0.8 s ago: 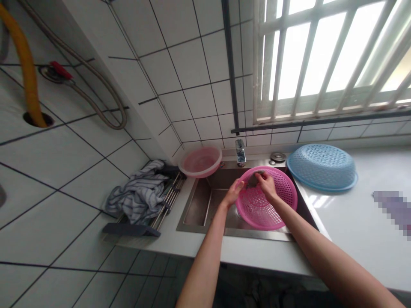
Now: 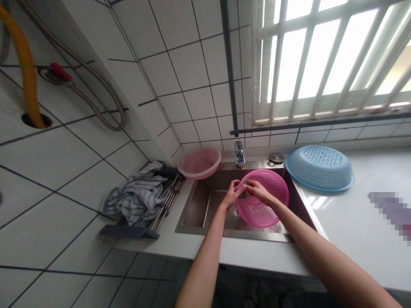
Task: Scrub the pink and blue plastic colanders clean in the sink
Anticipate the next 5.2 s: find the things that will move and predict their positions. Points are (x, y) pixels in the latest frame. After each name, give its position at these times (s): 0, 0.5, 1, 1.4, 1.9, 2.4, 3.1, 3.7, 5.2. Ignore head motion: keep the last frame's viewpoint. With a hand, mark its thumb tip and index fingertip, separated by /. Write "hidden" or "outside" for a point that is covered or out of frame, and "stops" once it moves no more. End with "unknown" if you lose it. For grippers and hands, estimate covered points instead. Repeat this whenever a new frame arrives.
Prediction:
dark green scouring pad: (243, 193) (248, 186) (248, 183) (245, 189) (244, 196) (245, 193) (253, 182) (248, 187) (249, 183)
right hand: (243, 187)/(242, 187) (247, 180)/(247, 181) (250, 177)/(250, 179) (246, 183)/(246, 184) (244, 186)/(243, 187) (244, 184)/(244, 185) (255, 174)/(253, 175) (246, 182)/(245, 183) (251, 176)/(251, 178)

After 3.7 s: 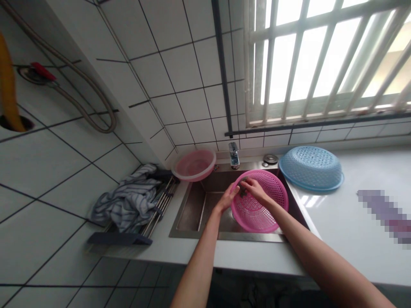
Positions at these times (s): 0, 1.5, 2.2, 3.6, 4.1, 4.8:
dark green scouring pad: (243, 189) (244, 184) (235, 198) (244, 186) (243, 187) (234, 207)
right hand: (241, 184)/(240, 185) (246, 177)/(246, 179) (235, 191)/(233, 192) (244, 179)/(244, 181) (243, 180)/(243, 182) (232, 199)/(232, 200)

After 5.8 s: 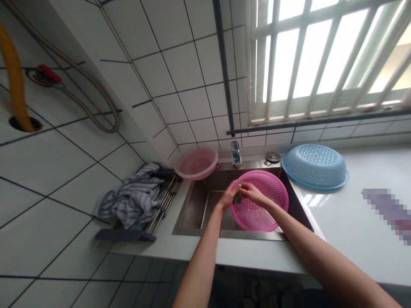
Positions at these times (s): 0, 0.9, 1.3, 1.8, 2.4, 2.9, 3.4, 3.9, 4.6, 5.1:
dark green scouring pad: (238, 198) (245, 188) (242, 190) (240, 194) (245, 186) (236, 201) (236, 207) (239, 206) (244, 186) (240, 194)
right hand: (237, 189)/(236, 190) (245, 181)/(244, 182) (242, 183)/(242, 183) (239, 185)/(240, 186) (246, 179)/(245, 181) (236, 192)/(235, 192) (233, 200)/(235, 202) (233, 200)/(233, 200) (244, 180)/(243, 181) (240, 184)/(239, 186)

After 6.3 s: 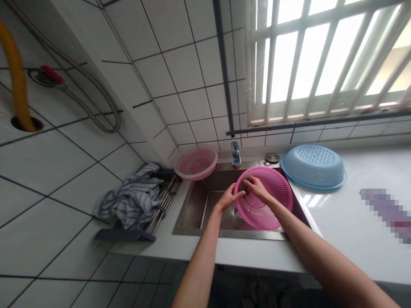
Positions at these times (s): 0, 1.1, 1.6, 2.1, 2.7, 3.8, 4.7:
dark green scouring pad: (244, 188) (241, 193) (243, 189) (243, 189) (243, 188) (240, 194) (240, 206)
left hand: (245, 192)/(243, 184) (240, 186)/(244, 181) stops
right hand: (243, 181)/(243, 183) (240, 185)/(239, 187) (243, 181)/(242, 183) (243, 180)/(242, 183) (242, 181)/(242, 184) (238, 188)/(238, 189) (236, 200)/(238, 202)

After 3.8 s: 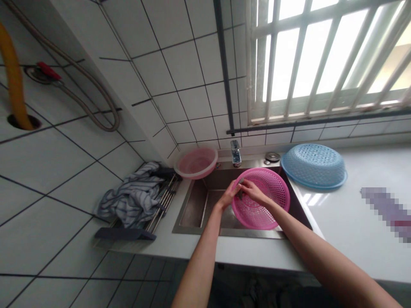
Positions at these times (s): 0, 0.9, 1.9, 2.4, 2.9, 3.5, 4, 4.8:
dark green scouring pad: (240, 193) (240, 205) (238, 198) (236, 207) (238, 201) (245, 182) (245, 184) (240, 192)
right hand: (238, 187)/(238, 188) (236, 199)/(238, 201) (237, 189)/(237, 190) (235, 198)/(237, 201) (236, 193)/(237, 195) (246, 177)/(245, 179) (245, 178)/(244, 180) (239, 183)/(239, 186)

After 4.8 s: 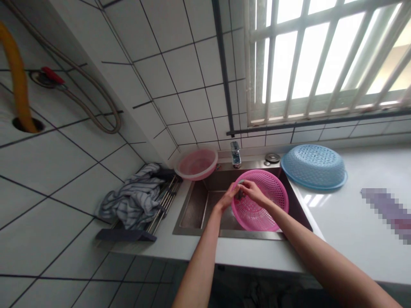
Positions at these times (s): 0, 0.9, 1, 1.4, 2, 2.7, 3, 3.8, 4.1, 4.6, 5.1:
dark green scouring pad: (240, 193) (242, 190) (237, 200) (242, 194) (240, 201) (240, 194) (238, 197) (239, 190) (236, 201) (237, 200) (239, 204)
right hand: (239, 184)/(239, 187) (240, 185)/(240, 187) (234, 196)/(235, 197) (240, 186)/(239, 188) (235, 193)/(234, 193) (239, 186)/(240, 188) (236, 192)/(237, 195) (241, 183)/(241, 184) (235, 194)/(235, 195) (235, 193)/(235, 194) (235, 196)/(236, 197)

